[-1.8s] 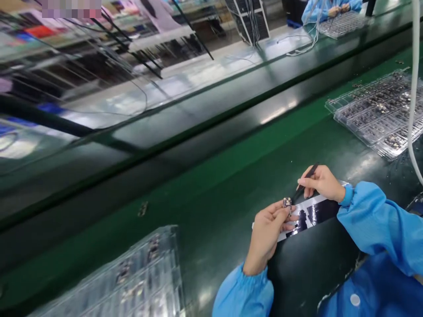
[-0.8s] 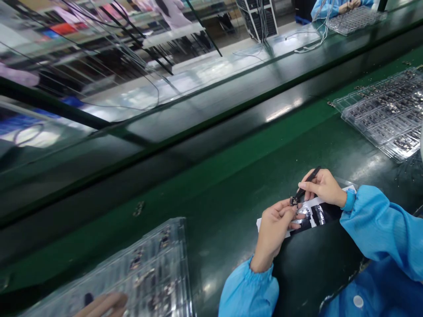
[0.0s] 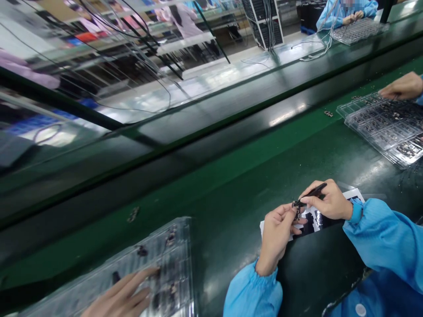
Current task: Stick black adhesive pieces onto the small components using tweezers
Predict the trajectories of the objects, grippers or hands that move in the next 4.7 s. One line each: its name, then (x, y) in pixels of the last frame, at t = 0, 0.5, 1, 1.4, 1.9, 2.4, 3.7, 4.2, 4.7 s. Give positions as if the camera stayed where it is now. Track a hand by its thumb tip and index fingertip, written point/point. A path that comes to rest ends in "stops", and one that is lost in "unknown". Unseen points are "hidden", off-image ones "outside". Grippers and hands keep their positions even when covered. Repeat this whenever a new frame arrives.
black tweezers: (313, 193) (316, 178) (316, 181) (306, 205) (301, 212) (301, 212) (313, 204) (309, 205) (324, 167)
small metal component: (297, 207) (286, 200) (227, 169) stops
small metal component: (329, 114) (329, 114) (329, 114) (329, 114) (329, 114) (329, 114) (329, 114) (329, 114) (285, 136)
left hand: (299, 206)/(301, 207) (285, 199)/(284, 198) (232, 182)/(223, 179) (301, 262)/(304, 248) (301, 256)/(299, 239) (300, 255)/(298, 239) (295, 267)/(295, 248) (129, 295)/(128, 293) (290, 140)/(281, 141)
right hand: (302, 198)/(302, 201) (304, 182)/(305, 182) (305, 185)/(304, 183) (295, 217)/(301, 209) (290, 225)/(297, 219) (293, 224)/(298, 220) (298, 215)/(304, 212) (297, 217)/(304, 214) (314, 170)/(315, 173)

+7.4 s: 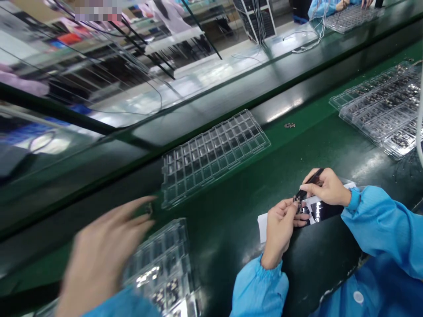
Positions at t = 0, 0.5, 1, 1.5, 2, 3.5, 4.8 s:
black tweezers: (310, 183) (314, 176) (313, 175) (312, 178) (304, 195) (294, 199) (294, 201)
small metal component: (297, 200) (296, 202) (231, 163) (231, 154) stops
left hand: (301, 201)/(300, 201) (299, 201)/(299, 202) (233, 162)/(231, 161) (259, 203)/(258, 199) (302, 236)/(301, 222) (292, 237)/(292, 223) (291, 237)/(292, 223)
right hand: (299, 187)/(304, 186) (302, 181)/(305, 181) (301, 180)/(304, 181) (300, 186)/(305, 185) (293, 204)/(300, 197) (286, 210)/(290, 203) (285, 213)/(291, 204)

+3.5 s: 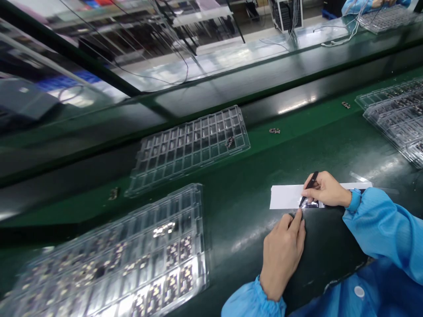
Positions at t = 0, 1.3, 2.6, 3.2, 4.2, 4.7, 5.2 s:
black tweezers: (309, 188) (309, 189) (310, 188) (310, 187) (319, 178) (320, 171) (341, 148)
small metal component: (274, 131) (274, 131) (274, 131) (274, 131) (274, 131) (258, 135) (239, 139)
left hand: (301, 224)/(301, 211) (300, 223)/(301, 211) (301, 223)/(302, 211) (301, 224)/(302, 212) (279, 207)/(280, 199) (230, 145)/(222, 155) (235, 147)/(232, 147)
right hand: (300, 196)/(304, 191) (300, 198)/(305, 192) (300, 198)/(305, 191) (298, 198)/(305, 191) (308, 180)/(312, 181) (310, 175)/(313, 177) (335, 145)/(332, 151)

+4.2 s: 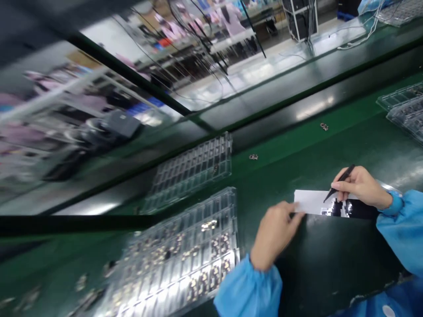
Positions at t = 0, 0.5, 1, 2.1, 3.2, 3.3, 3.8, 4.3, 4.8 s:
black tweezers: (339, 183) (340, 177) (363, 154) (339, 175) (343, 174) (342, 177) (345, 168) (337, 184) (323, 192)
small metal component: (254, 157) (261, 151) (267, 146) (336, 188) (338, 189) (340, 189) (281, 159) (236, 164) (236, 164)
left hand: (300, 210)/(301, 202) (256, 151)/(250, 160) (261, 154)/(258, 154) (331, 196)/(328, 192) (327, 192)/(326, 196) (327, 192)/(326, 196) (273, 163)/(274, 164) (302, 217)/(303, 212) (315, 227)/(315, 215)
right hand: (328, 186)/(332, 186) (330, 181)/(334, 182) (356, 152)/(352, 157) (329, 176)/(335, 177) (332, 178)/(336, 178) (331, 180)/(336, 180) (335, 171)/(337, 170) (326, 192)/(328, 184) (312, 200)/(318, 195)

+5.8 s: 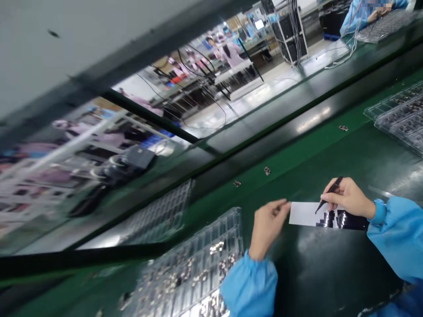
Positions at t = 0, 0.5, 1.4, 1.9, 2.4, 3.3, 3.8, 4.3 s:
black tweezers: (329, 194) (327, 186) (334, 187) (333, 187) (332, 188) (334, 179) (335, 181) (324, 202)
small metal component: (267, 171) (284, 181) (324, 205) (325, 204) (327, 204) (299, 189) (245, 181) (245, 181)
left hand: (290, 204)/(288, 202) (262, 171)/(259, 174) (326, 210)/(324, 206) (327, 212)/(327, 207) (326, 208)/(326, 209) (296, 187)/(296, 188) (290, 211)/(289, 207) (322, 239)/(322, 224)
right hand: (319, 198)/(325, 197) (315, 189)/(322, 189) (324, 190)/(331, 189) (322, 191)/(329, 190) (321, 192)/(328, 191) (324, 183)/(329, 182) (324, 187)/(329, 185) (313, 210)/(320, 204)

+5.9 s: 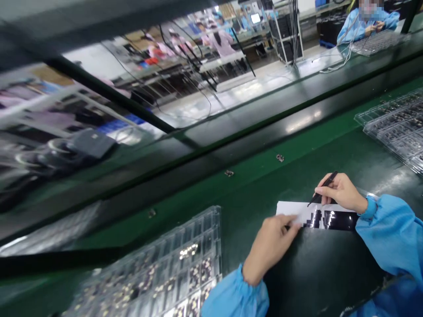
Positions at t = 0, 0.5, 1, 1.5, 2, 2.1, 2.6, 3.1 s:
black tweezers: (323, 188) (319, 180) (326, 174) (323, 191) stops
small metal component: (280, 158) (278, 160) (276, 162) (312, 207) stops
left hand: (298, 221)/(300, 214) (276, 159)/(270, 164) (273, 166)/(269, 167) (314, 215)/(312, 210) (315, 218)/(314, 211) (315, 218)/(314, 211) (315, 213)/(315, 213) (313, 210)/(313, 215)
right hand: (312, 192)/(318, 192) (309, 183)/(314, 184) (313, 178)/(320, 180) (313, 193)/(320, 193) (311, 193)/(318, 194) stops

